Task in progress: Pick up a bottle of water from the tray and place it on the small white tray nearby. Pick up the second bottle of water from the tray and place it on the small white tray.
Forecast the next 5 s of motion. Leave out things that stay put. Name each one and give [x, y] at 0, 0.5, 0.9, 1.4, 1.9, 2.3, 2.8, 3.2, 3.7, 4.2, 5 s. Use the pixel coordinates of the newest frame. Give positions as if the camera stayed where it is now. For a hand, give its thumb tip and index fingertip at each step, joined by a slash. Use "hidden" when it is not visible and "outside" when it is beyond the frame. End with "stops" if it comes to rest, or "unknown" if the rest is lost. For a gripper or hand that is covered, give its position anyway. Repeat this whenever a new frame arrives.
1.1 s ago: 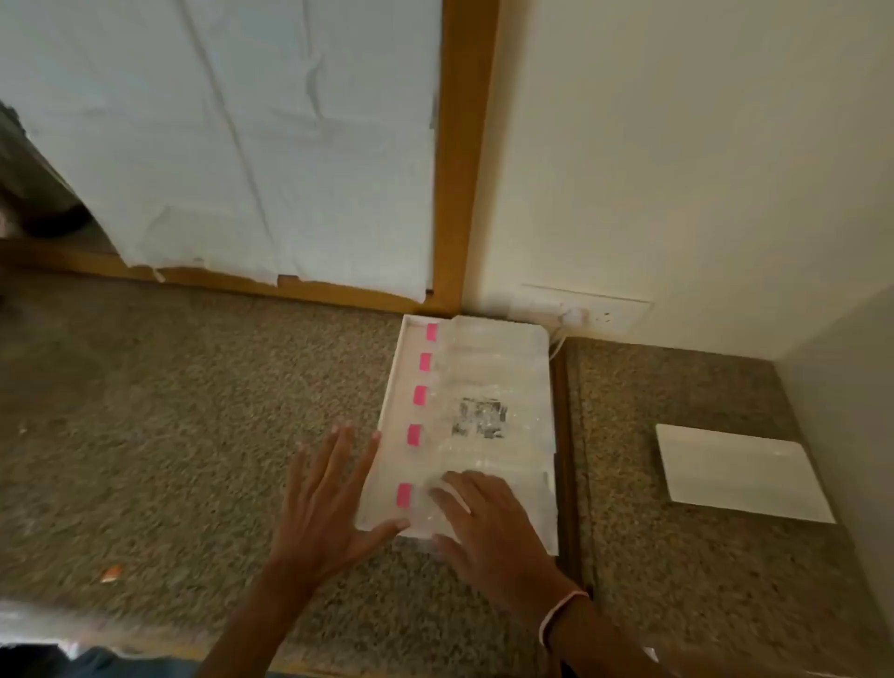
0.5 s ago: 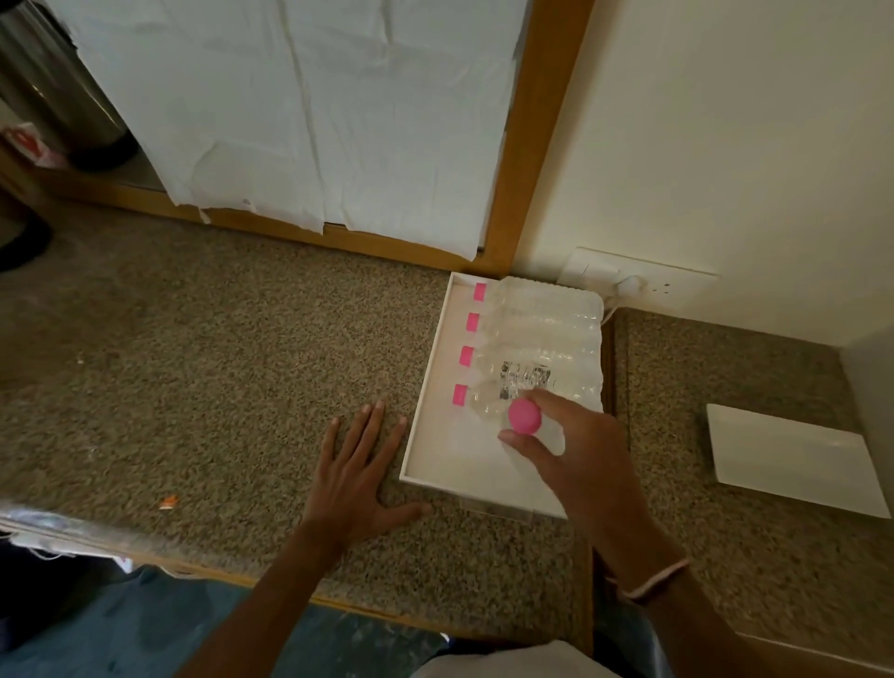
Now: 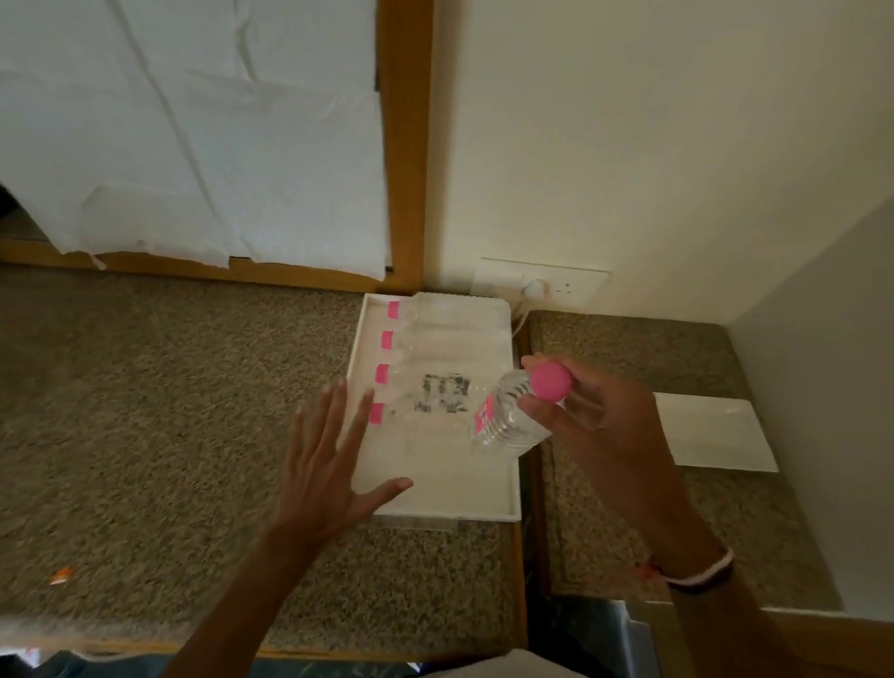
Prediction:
clear water bottle with pink cap: [514, 411] [686, 392] [704, 386] [702, 399] [695, 394] stops
clear water bottle with pink cap: [441, 418] [441, 418] [441, 418] [441, 418] [441, 418] [441, 418] [441, 410] [392, 405] [564, 359] outside [867, 357]
left hand: [405, 478]/[362, 391] [652, 478]/[602, 389] [649, 469]/[595, 407] [647, 471]/[596, 407] [603, 453]/[549, 372] [433, 451]/[375, 376] [359, 527]/[317, 444] [357, 527]/[318, 443] [460, 461]/[406, 375] [647, 453]/[594, 371] [644, 476]/[592, 402]
right hand: [527, 402]/[527, 355] [694, 379]/[698, 346] [711, 381]/[715, 351] [704, 393]/[706, 366] [700, 355]/[728, 329] [473, 398]/[479, 366] [379, 425]/[371, 400] [404, 404]/[415, 362] [566, 343]/[582, 293] outside [814, 388]/[819, 357]

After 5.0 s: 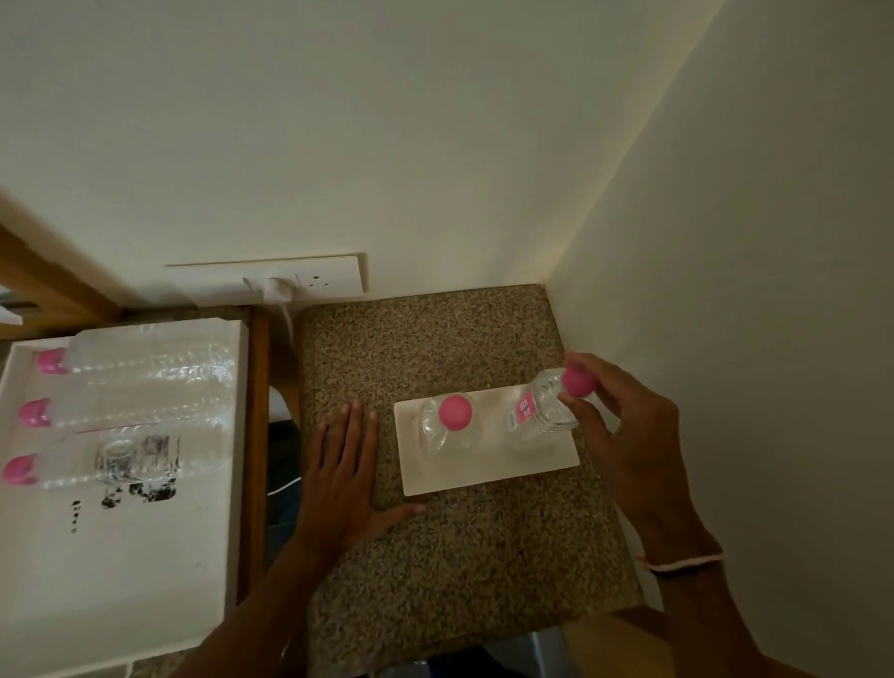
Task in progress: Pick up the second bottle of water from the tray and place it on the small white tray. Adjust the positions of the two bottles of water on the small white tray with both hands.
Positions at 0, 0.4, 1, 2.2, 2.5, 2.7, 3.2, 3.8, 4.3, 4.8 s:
clear water bottle with pink cap: [447, 425] [447, 425] [447, 425] [447, 425] [447, 425] [447, 425] [396, 416] [390, 414] stops
clear water bottle with pink cap: [542, 407] [552, 417] [580, 463] [580, 463] [580, 463] [580, 463] [521, 430] [518, 415] [508, 406] [510, 406]
small white rectangular tray: [486, 438] [486, 438] [486, 438] [463, 432] [449, 428] stops
left hand: [424, 508]/[374, 419] [424, 507]/[373, 419] [425, 511]/[373, 420] [377, 454]/[372, 419] [363, 448]/[359, 412] [376, 453]/[362, 404] [416, 457]/[376, 409] [409, 459]/[374, 414] [409, 458]/[374, 413] [422, 469]/[361, 375]
right hand: [566, 396]/[571, 353] [570, 408]/[578, 367] [574, 412]/[592, 363] [545, 435]/[539, 430] [534, 435]/[530, 430] [508, 450]/[516, 393] [474, 460]/[493, 389] [485, 457]/[488, 395] [483, 459]/[499, 389] [487, 470]/[510, 338]

